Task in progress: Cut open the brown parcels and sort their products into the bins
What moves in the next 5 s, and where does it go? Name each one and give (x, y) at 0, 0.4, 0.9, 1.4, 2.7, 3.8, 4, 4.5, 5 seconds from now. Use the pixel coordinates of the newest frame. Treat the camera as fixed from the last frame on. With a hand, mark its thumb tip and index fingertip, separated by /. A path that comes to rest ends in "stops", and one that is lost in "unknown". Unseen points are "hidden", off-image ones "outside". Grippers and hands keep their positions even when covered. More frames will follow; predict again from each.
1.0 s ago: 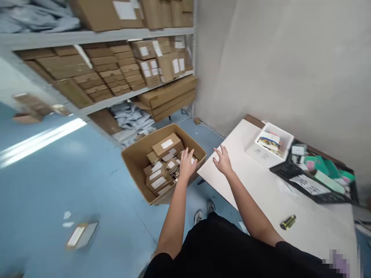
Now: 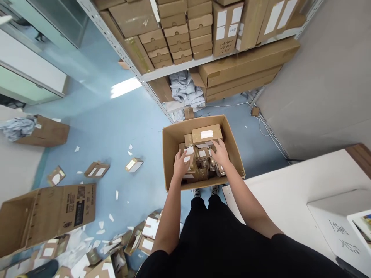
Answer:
small brown parcel with white label: (188, 162) (188, 162) (185, 163) hidden (293, 265) (303, 265) (301, 262) (297, 267) (296, 269)
left hand: (188, 161)/(187, 151) (183, 167)/(180, 160) (185, 168)/(182, 162) unknown
right hand: (212, 150)/(211, 141) (198, 152)/(196, 144) (196, 164)/(196, 157) unknown

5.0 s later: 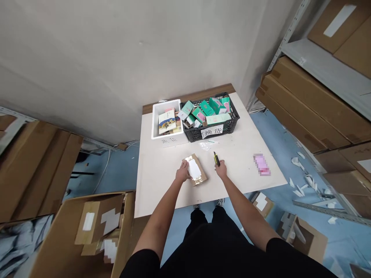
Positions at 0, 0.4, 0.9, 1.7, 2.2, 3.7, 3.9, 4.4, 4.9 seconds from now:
black and yellow utility knife: (217, 161) (193, 162) (196, 165) (215, 176) hidden (213, 176) (213, 178) (214, 177) (201, 155)
right hand: (217, 164)/(218, 161) (194, 166)/(192, 160) (195, 176)/(194, 165) (208, 178)/(219, 173) unknown

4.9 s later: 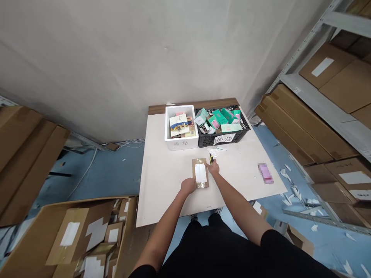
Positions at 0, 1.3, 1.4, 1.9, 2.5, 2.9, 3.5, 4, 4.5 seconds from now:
black and yellow utility knife: (212, 161) (217, 177) (217, 178) (217, 185) (218, 174) (217, 182) (212, 178) (206, 182) (197, 167)
left hand: (194, 183)/(194, 179) (201, 181)/(200, 171) (201, 181)/(200, 171) (201, 182)/(200, 172) (199, 181)/(196, 174) (189, 177)/(186, 174) (191, 181)/(193, 182) (195, 182)/(194, 165) (201, 186)/(196, 168)
right hand: (205, 164)/(211, 163) (213, 173)/(215, 180) (213, 174)/(215, 181) (213, 182)/(216, 188) (211, 172)/(214, 174) (216, 175)/(215, 180) (209, 172)/(206, 175) (203, 175)/(204, 179) (197, 170)/(196, 164)

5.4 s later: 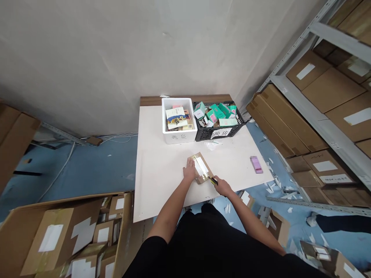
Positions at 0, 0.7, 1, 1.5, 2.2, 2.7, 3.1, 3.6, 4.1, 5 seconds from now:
small brown parcel with white label: (201, 168) (201, 167) (201, 166) (200, 166) (204, 166) (211, 165) stops
black and yellow utility knife: (214, 181) (221, 158) (222, 166) (221, 167) (217, 168) (224, 156) (225, 160) (229, 164) (228, 163) (234, 165)
left hand: (199, 177)/(194, 160) (205, 174)/(199, 169) (207, 171)/(203, 163) (206, 171)/(202, 163) (199, 168)/(195, 161) (205, 174)/(208, 163) (209, 173)/(205, 161) (210, 171)/(206, 164) (210, 171)/(205, 164) (205, 166)/(199, 160)
right hand: (215, 184)/(213, 177) (217, 156)/(219, 155) (218, 162)/(219, 165) (216, 165)/(217, 169) (211, 169)/(215, 169) (218, 158)/(221, 158) (218, 162)/(222, 162) (223, 157)/(225, 165) (223, 161)/(226, 168) (232, 166)/(233, 162)

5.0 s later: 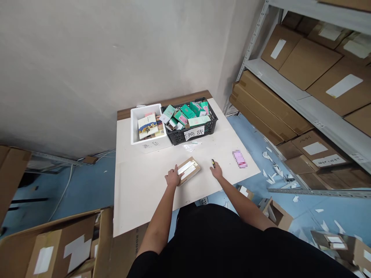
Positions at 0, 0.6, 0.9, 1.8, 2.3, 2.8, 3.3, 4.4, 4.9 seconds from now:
left hand: (182, 171)/(176, 165) (180, 171)/(179, 176) (179, 171)/(180, 177) (175, 174)/(177, 178) (184, 178)/(185, 175) (189, 188)/(188, 182) (190, 188)/(189, 185) (189, 187)/(189, 187) (190, 188)/(191, 184)
right hand: (211, 167)/(214, 161) (187, 165)/(188, 163) (185, 171)/(188, 163) (195, 168)/(194, 162) (196, 168)/(194, 165) (190, 170)/(187, 170) (192, 170)/(185, 162) (190, 180)/(182, 170) (191, 160)/(187, 155)

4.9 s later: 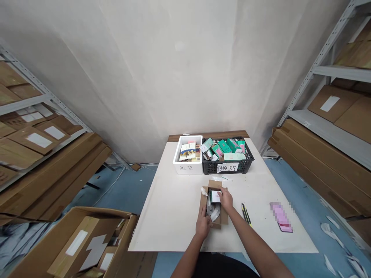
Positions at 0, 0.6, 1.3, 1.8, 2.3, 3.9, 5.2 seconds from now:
small brown parcel with white label: (212, 205) (212, 202) (189, 200) stops
green and white product box: (216, 197) (212, 196) (220, 201) (221, 203) (221, 200) (217, 206) (221, 200)
white bottle: hidden hidden hidden hidden hidden (216, 204) (223, 181)
left hand: (213, 227)/(215, 223) (210, 224)/(212, 223) (185, 222)/(186, 221) (211, 206)/(211, 195) (217, 193)/(214, 188) (215, 214)/(216, 197) (218, 209)/(211, 186)
right hand: (220, 193)/(217, 186) (209, 198)/(209, 191) (218, 200)/(216, 190) (219, 213)/(225, 196) (220, 212)/(221, 200) (217, 207)/(216, 201) (223, 174)/(226, 160)

